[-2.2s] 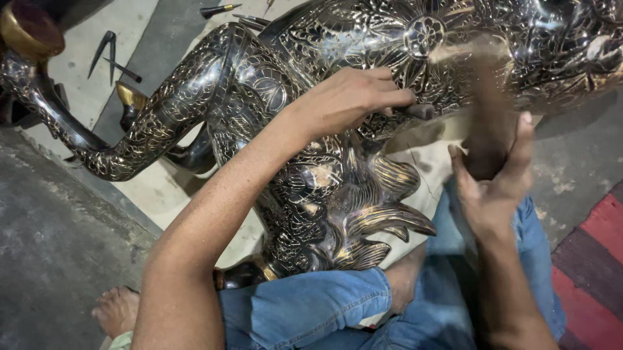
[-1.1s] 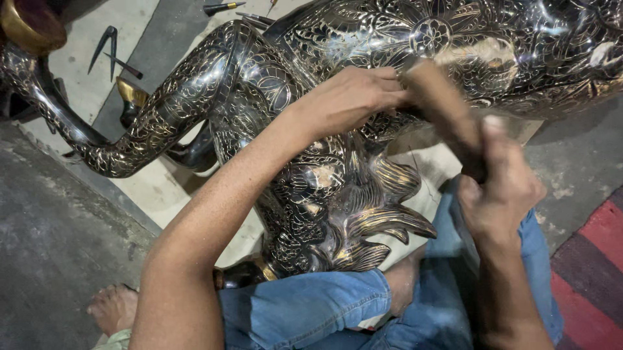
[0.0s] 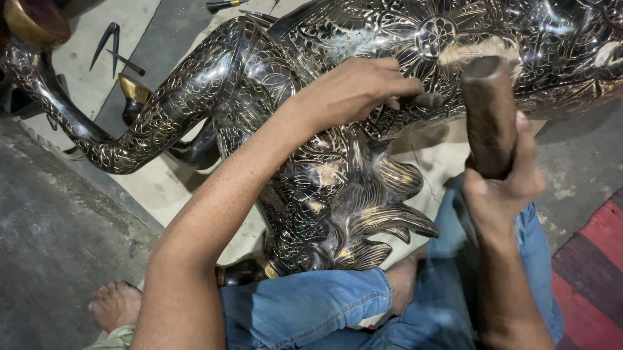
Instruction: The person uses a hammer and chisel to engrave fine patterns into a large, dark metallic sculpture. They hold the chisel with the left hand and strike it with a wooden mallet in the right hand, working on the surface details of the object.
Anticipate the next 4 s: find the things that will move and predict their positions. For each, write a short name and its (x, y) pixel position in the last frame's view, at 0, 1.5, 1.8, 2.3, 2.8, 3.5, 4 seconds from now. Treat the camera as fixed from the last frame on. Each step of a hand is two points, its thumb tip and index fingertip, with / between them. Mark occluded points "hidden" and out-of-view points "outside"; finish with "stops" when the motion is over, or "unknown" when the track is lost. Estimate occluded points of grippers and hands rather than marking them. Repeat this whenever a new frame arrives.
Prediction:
wooden stick mallet: (490, 115) (556, 114) (458, 106) (561, 117) (444, 105) (502, 108) (457, 99)
left hand: (389, 93)/(420, 89) (392, 85)/(416, 98) (387, 81)/(428, 87) (388, 87)/(419, 94) (395, 84)/(405, 94) (390, 91)/(418, 90) (390, 88)/(420, 86)
right hand: (477, 152)/(521, 122) (479, 140)/(516, 108) (474, 144)/(498, 106) (484, 148)/(517, 111) (470, 154)/(509, 116) (472, 154)/(497, 117) (472, 156)/(498, 112)

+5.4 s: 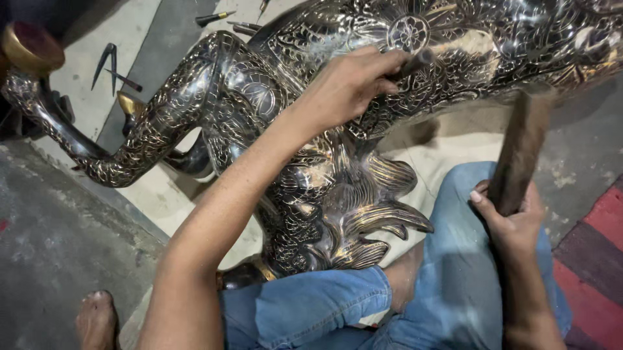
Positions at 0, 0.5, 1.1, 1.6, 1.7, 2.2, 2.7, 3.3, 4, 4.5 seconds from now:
wooden stick mallet: (520, 149) (550, 125) (531, 97) (526, 86) (467, 93) (457, 93) (471, 92) (520, 84) (471, 80) (448, 83)
small metal chisel: (411, 64) (424, 83) (427, 86) (428, 89) (425, 88) (417, 91) (423, 90) (424, 85) (425, 87) (413, 87)
left hand: (392, 87)/(406, 59) (401, 93)/(423, 74) (405, 88)/(427, 76) (400, 82)/(427, 79) (400, 82)/(422, 83) (398, 84)/(428, 86) (382, 79)/(424, 85) (398, 86)/(424, 79) (397, 83)/(421, 78) (386, 77)/(412, 83)
right hand: (474, 192)/(494, 179) (466, 174)/(485, 174) (489, 146)/(537, 114) (499, 149)/(534, 104) (494, 151)/(518, 106) (488, 159)/(520, 119) (487, 154)/(513, 110) (495, 143)/(532, 95) (488, 128)/(536, 91) (483, 147)/(514, 93)

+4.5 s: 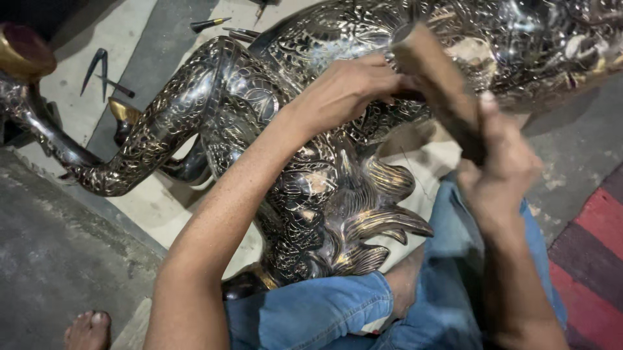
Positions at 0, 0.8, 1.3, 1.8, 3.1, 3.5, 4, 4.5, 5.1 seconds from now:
wooden stick mallet: (443, 89) (522, 80) (468, 89) (454, 66) (434, 82) (431, 78) (479, 88) (529, 110) (462, 100)
small metal chisel: (409, 93) (415, 89) (414, 90) (410, 90) (398, 91) (396, 89) (408, 91) (414, 100) (416, 101)
left hand: (383, 84)/(409, 89) (382, 93)/(410, 81) (391, 89)/(414, 80) (385, 83)/(408, 80) (370, 89)/(405, 86) (373, 84)/(402, 84) (381, 91)/(403, 82) (388, 106)/(408, 90) (392, 102)/(412, 91)
right hand: (477, 151)/(508, 99) (481, 129)/(517, 89) (486, 115)/(526, 78) (487, 129)/(505, 69) (479, 134)/(494, 86) (472, 135)/(497, 85) (474, 142)/(509, 92) (452, 142)/(479, 132) (467, 133)/(482, 105)

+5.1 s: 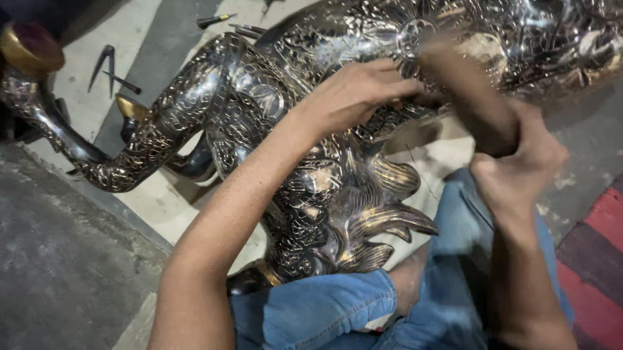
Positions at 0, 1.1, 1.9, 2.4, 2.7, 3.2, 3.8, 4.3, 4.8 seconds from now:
wooden stick mallet: (471, 97) (514, 124) (546, 112) (485, 92) (536, 94) (497, 105) (494, 117) (491, 127) (507, 99)
small metal chisel: (423, 98) (420, 105) (422, 105) (406, 47) (422, 93) (423, 104) stops
left hand: (399, 99)/(419, 88) (393, 100)/(421, 93) (392, 98)/(420, 94) (401, 77)/(409, 46) (391, 96)/(417, 86) (392, 91)/(419, 93) (388, 90)/(417, 94) (393, 89)/(420, 92) (389, 94)/(415, 95)
right hand: (476, 131)/(491, 103) (472, 130)/(512, 104) (476, 130)/(504, 101) (462, 136)/(478, 117) (444, 138)/(476, 111) (468, 137)/(495, 132) (466, 139)/(490, 124) (465, 133)/(488, 125) (467, 139)/(486, 116)

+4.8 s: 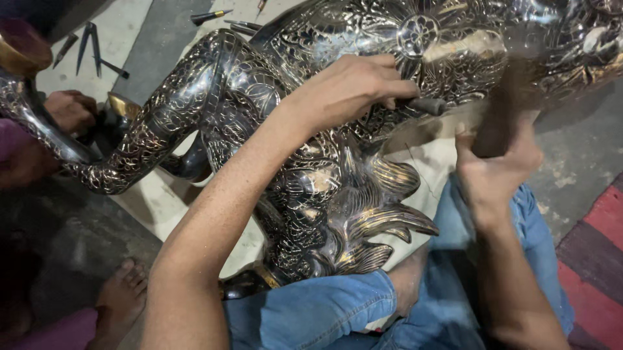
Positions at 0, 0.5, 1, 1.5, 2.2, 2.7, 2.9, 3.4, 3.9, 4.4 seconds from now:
wooden stick mallet: (508, 97) (545, 110) (459, 99) (512, 107) (511, 117) (483, 97) (515, 93) (463, 107) (463, 105) (474, 109)
small metal chisel: (423, 104) (431, 98) (412, 97) (430, 99) (423, 100) (421, 90) (427, 94) (420, 98) stops
left hand: (388, 92)/(415, 93) (394, 87)/(421, 89) (389, 78)/(434, 85) (398, 80)/(427, 87) (387, 88)/(417, 89) (391, 87)/(421, 81) (385, 95)/(413, 85) (388, 88)/(414, 88) (388, 86)/(416, 90) (384, 84)/(416, 88)
right hand: (467, 138)/(487, 114) (472, 129)/(501, 111) (473, 134)/(495, 111) (474, 133)/(497, 118) (469, 132)/(495, 111) (465, 135)/(491, 112) (453, 139)/(479, 121) (463, 141)/(529, 98) (480, 151)/(528, 106) (474, 150)/(527, 109)

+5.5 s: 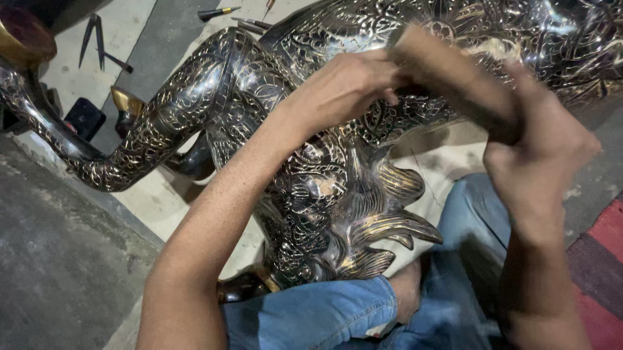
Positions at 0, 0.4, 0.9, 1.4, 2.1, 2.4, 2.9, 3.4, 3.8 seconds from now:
wooden stick mallet: (458, 83) (457, 87) (538, 85) (463, 89) (489, 73) (480, 84) (536, 72) (441, 76) (495, 77)
small metal chisel: (411, 88) (410, 91) (420, 89) (407, 92) (421, 82) (419, 84) (423, 84) (412, 88) (421, 84)
left hand: (391, 81)/(415, 82) (399, 85)/(413, 85) (387, 94)/(414, 83) (395, 82)/(417, 84) (387, 86)/(418, 73) (387, 87)/(419, 71) (384, 78)/(420, 74) (377, 78)/(415, 68) (388, 89)/(411, 72)
right hand: (492, 123)/(523, 83) (514, 123)/(528, 78) (518, 131)/(534, 79) (504, 132)/(520, 74) (503, 122)/(513, 90) (514, 125)/(544, 78) (504, 97)/(541, 56) (503, 103)/(538, 60) (488, 95)/(527, 57)

